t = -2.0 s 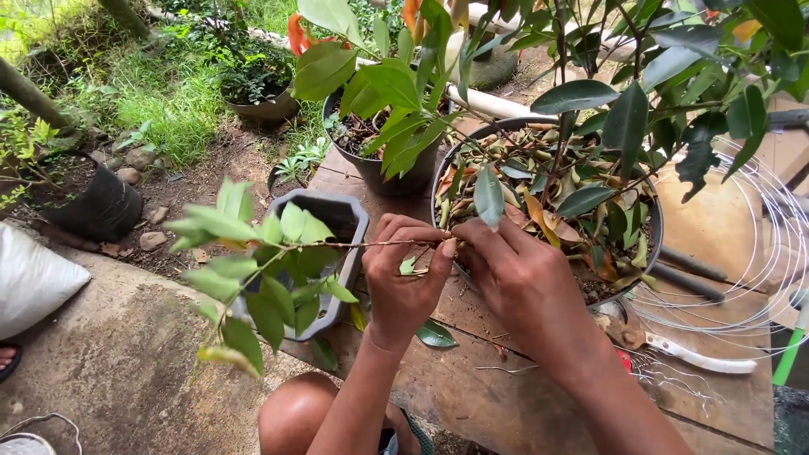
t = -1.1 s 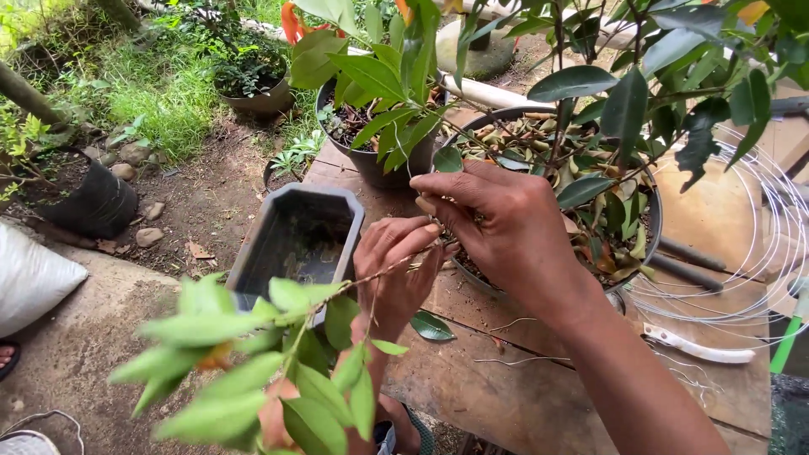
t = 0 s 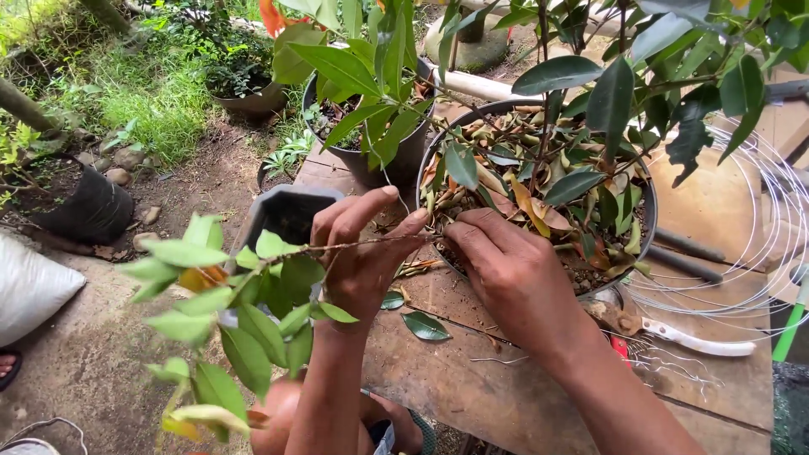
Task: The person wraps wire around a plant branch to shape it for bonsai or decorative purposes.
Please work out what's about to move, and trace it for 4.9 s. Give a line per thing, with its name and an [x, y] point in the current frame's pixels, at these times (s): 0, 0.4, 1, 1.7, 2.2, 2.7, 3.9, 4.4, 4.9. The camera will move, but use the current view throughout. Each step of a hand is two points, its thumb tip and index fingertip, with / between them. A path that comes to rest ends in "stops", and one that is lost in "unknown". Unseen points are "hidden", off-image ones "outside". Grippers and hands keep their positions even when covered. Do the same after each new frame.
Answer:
thin branch with light green leaves: [262, 268] [258, 259] [266, 230] [261, 214] [267, 198] [250, 225] [248, 226] [254, 234] [208, 224]
short piece of silver wire: [398, 200] [430, 234] [432, 230] [445, 223] [430, 225] [423, 229] [411, 243] [410, 245] [435, 205]
left hand: [430, 230]/[427, 215] [431, 229]/[429, 229] [435, 233]/[430, 244] [445, 229]/[438, 227] [445, 237]/[433, 215] [425, 216]/[425, 215] [389, 272]/[368, 241] [382, 302]/[383, 264] [403, 192]/[393, 193]
right hand: [463, 247]/[449, 224] [461, 248]/[450, 225] [465, 245]/[452, 223] [457, 235]/[454, 221] [459, 231]/[455, 222] [450, 249]/[441, 223] [450, 236]/[439, 220] stops

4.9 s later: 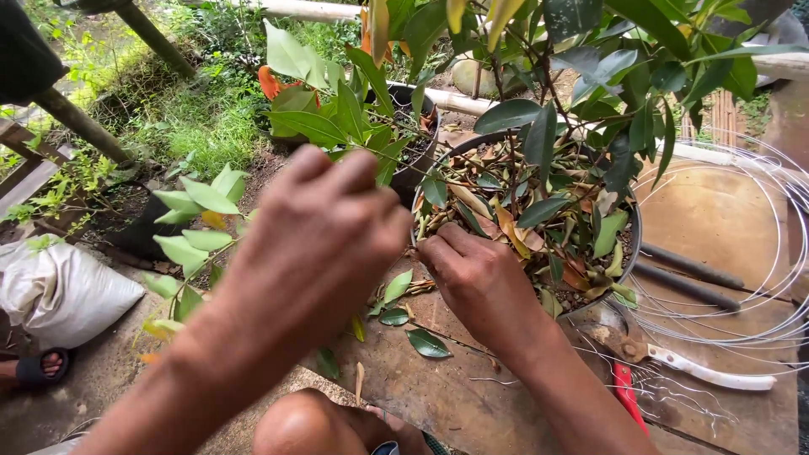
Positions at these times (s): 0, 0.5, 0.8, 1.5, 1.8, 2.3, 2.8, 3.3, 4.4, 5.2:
thin branch with light green leaves: [221, 250] [269, 266] [259, 257] [258, 251] [261, 242] [261, 239] [262, 265] [261, 284] [255, 258] [255, 251]
short piece of silver wire: [412, 235] [402, 224] [397, 219] [405, 221] [412, 243] [397, 245] [360, 274] [378, 310] [376, 299] [413, 248]
left hand: [379, 224]/[369, 225] [380, 192]/[397, 187] [365, 200]/[384, 183] [384, 229]/[402, 225] [410, 223]/[413, 226] [385, 227]/[385, 229] [383, 262]/[379, 266] [392, 268]/[384, 273] [412, 250]/[414, 249] [412, 256]/[408, 249]
right hand: [432, 259]/[427, 251] [429, 265]/[424, 260] [427, 260]/[425, 257] [421, 252]/[421, 263] [424, 247]/[422, 256] [425, 246]/[427, 261] [428, 258]/[427, 253] [428, 258]/[427, 254] [423, 248]/[421, 258] [421, 248]/[427, 260]

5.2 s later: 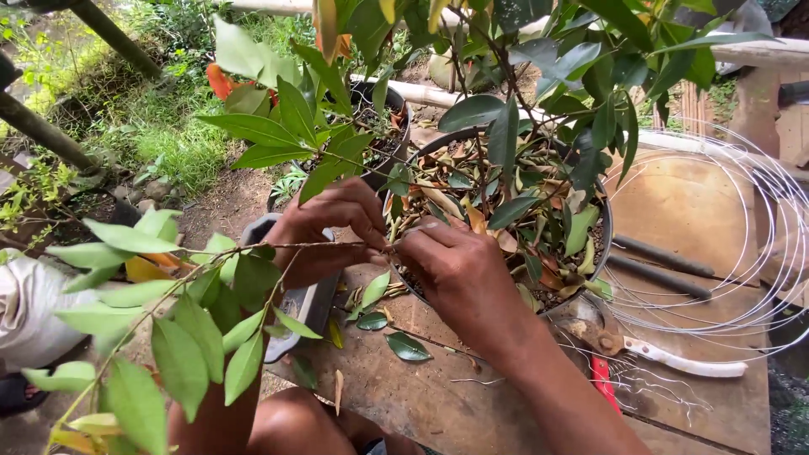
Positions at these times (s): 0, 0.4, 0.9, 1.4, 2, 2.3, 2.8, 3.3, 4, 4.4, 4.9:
thin branch with light green leaves: [217, 258] [218, 254] [216, 277] [213, 283] [209, 243] [226, 256] [226, 265] [228, 267] [218, 263] [222, 259] [222, 272]
short piece of silver wire: [389, 249] [396, 242] [383, 226] [364, 217] [383, 245] [387, 257] [398, 262] [402, 263] [390, 260] [398, 260] [385, 259]
left hand: [388, 258]/[384, 250] [379, 256]/[377, 253] [379, 235]/[372, 247] [363, 234]/[365, 250] [375, 257]/[369, 247] [366, 283]/[372, 232] [378, 306]/[376, 242] [382, 277]/[378, 254] [361, 279]/[355, 255] [373, 264]/[365, 256] [374, 269]/[365, 260]
right hand: [397, 248]/[404, 261] [395, 247]/[398, 265] [397, 248]/[397, 260] [399, 252]/[397, 267] [398, 273]/[401, 240] [437, 273]/[417, 246] [465, 279]/[457, 251] [446, 287]/[433, 258] [384, 276]/[372, 253] [406, 275]/[381, 247] [384, 279]/[373, 252]

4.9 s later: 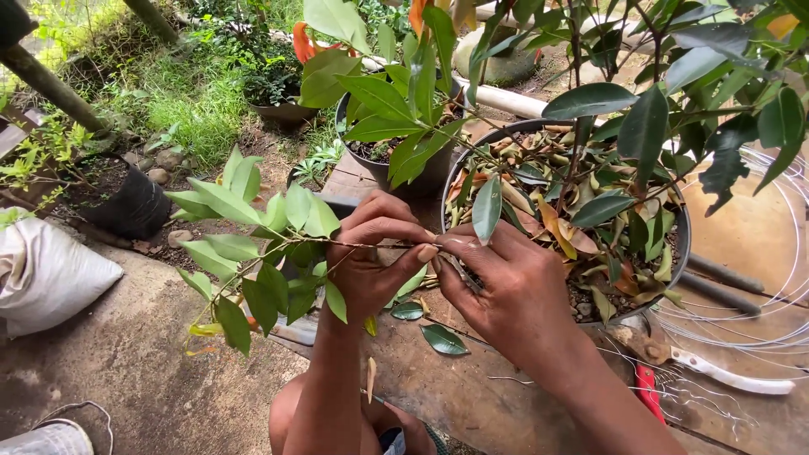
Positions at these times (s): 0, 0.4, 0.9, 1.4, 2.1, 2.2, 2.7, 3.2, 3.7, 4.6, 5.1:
thin branch with light green leaves: [278, 245] [287, 279] [284, 290] [292, 306] [262, 248] [262, 249] [261, 256] [270, 238] [264, 239] [267, 251] [261, 250]
short piece of silver wire: [450, 244] [432, 224] [426, 209] [419, 234] [431, 248] [430, 247] [429, 243] [436, 242] [439, 242] [432, 255] [406, 276]
left hand: [438, 253]/[430, 243] [430, 237]/[423, 234] [428, 241]/[439, 229] [437, 249]/[430, 229] [425, 252]/[421, 256] [422, 249]/[422, 247] [426, 247]/[416, 254] [422, 242]/[412, 239] [440, 243]/[428, 237] [422, 251]/[412, 226] [398, 246]/[395, 220]
right hand: [446, 264]/[438, 235] [440, 259]/[439, 245] [441, 265]/[439, 248] [448, 260]/[444, 244] [443, 257]/[443, 244] [448, 257]/[441, 238] [444, 256]/[438, 238] [478, 261]/[443, 212] [452, 254]/[442, 240] [453, 255]/[448, 236] [439, 255]/[437, 236]

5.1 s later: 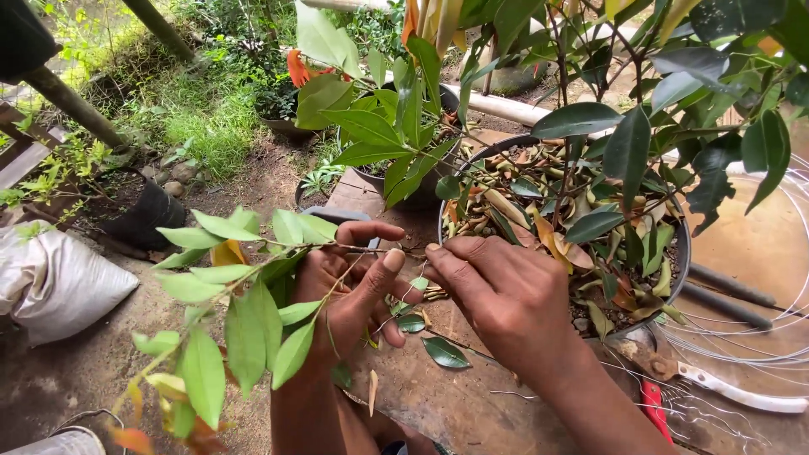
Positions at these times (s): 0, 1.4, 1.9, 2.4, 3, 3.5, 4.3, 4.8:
thin branch with light green leaves: [263, 265] [295, 299] [298, 303] [301, 320] [295, 302] [269, 276] [267, 275] [252, 254]
short piece of silver wire: [404, 291] [409, 232] [409, 231] [414, 228] [422, 248] [424, 255] [427, 251] [400, 255]
left hand: [397, 260]/[395, 234] [415, 264]/[419, 254] [400, 261]/[418, 260] [422, 258]/[424, 257] [425, 257]/[412, 223] [418, 252]/[409, 242] [414, 266]/[409, 261] [388, 260]/[388, 276]
right hand: [437, 270]/[435, 251] [431, 261]/[448, 279] [428, 254]/[445, 278] [431, 254]/[455, 276] [440, 277]/[432, 263] [441, 261]/[441, 251] [441, 253]/[443, 251] [410, 261]/[417, 250]

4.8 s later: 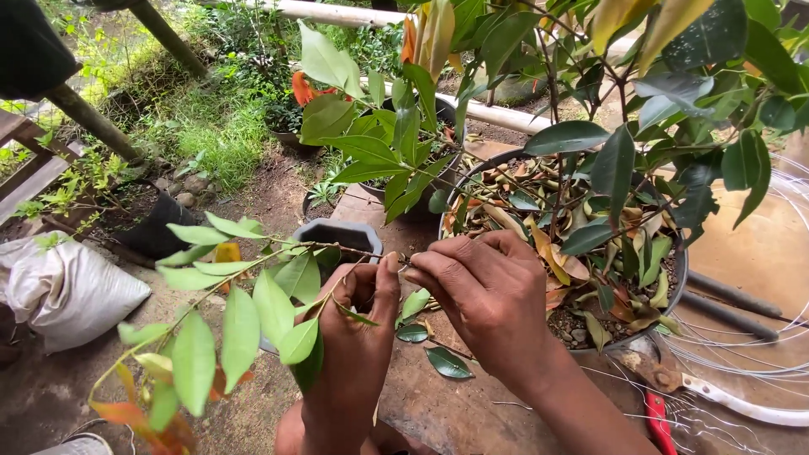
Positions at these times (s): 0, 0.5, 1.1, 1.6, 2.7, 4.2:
thin branch with light green leaves: [259, 262] [255, 249] [259, 242] [272, 286] [283, 288] [269, 274]
short piece of silver wire: [402, 263] [399, 270] [393, 293] [405, 271] [414, 231] [413, 255]
left hand: [391, 268]/[391, 283] [383, 269]/[389, 267] [381, 262]/[389, 260] [392, 265]/[393, 254] [395, 263]/[411, 253] [413, 263]/[410, 241]
right hand: [411, 269]/[418, 258] [418, 278]/[421, 264] [417, 273]/[422, 264] [419, 273]/[428, 271] [418, 258]/[441, 284] [429, 266]/[427, 253]

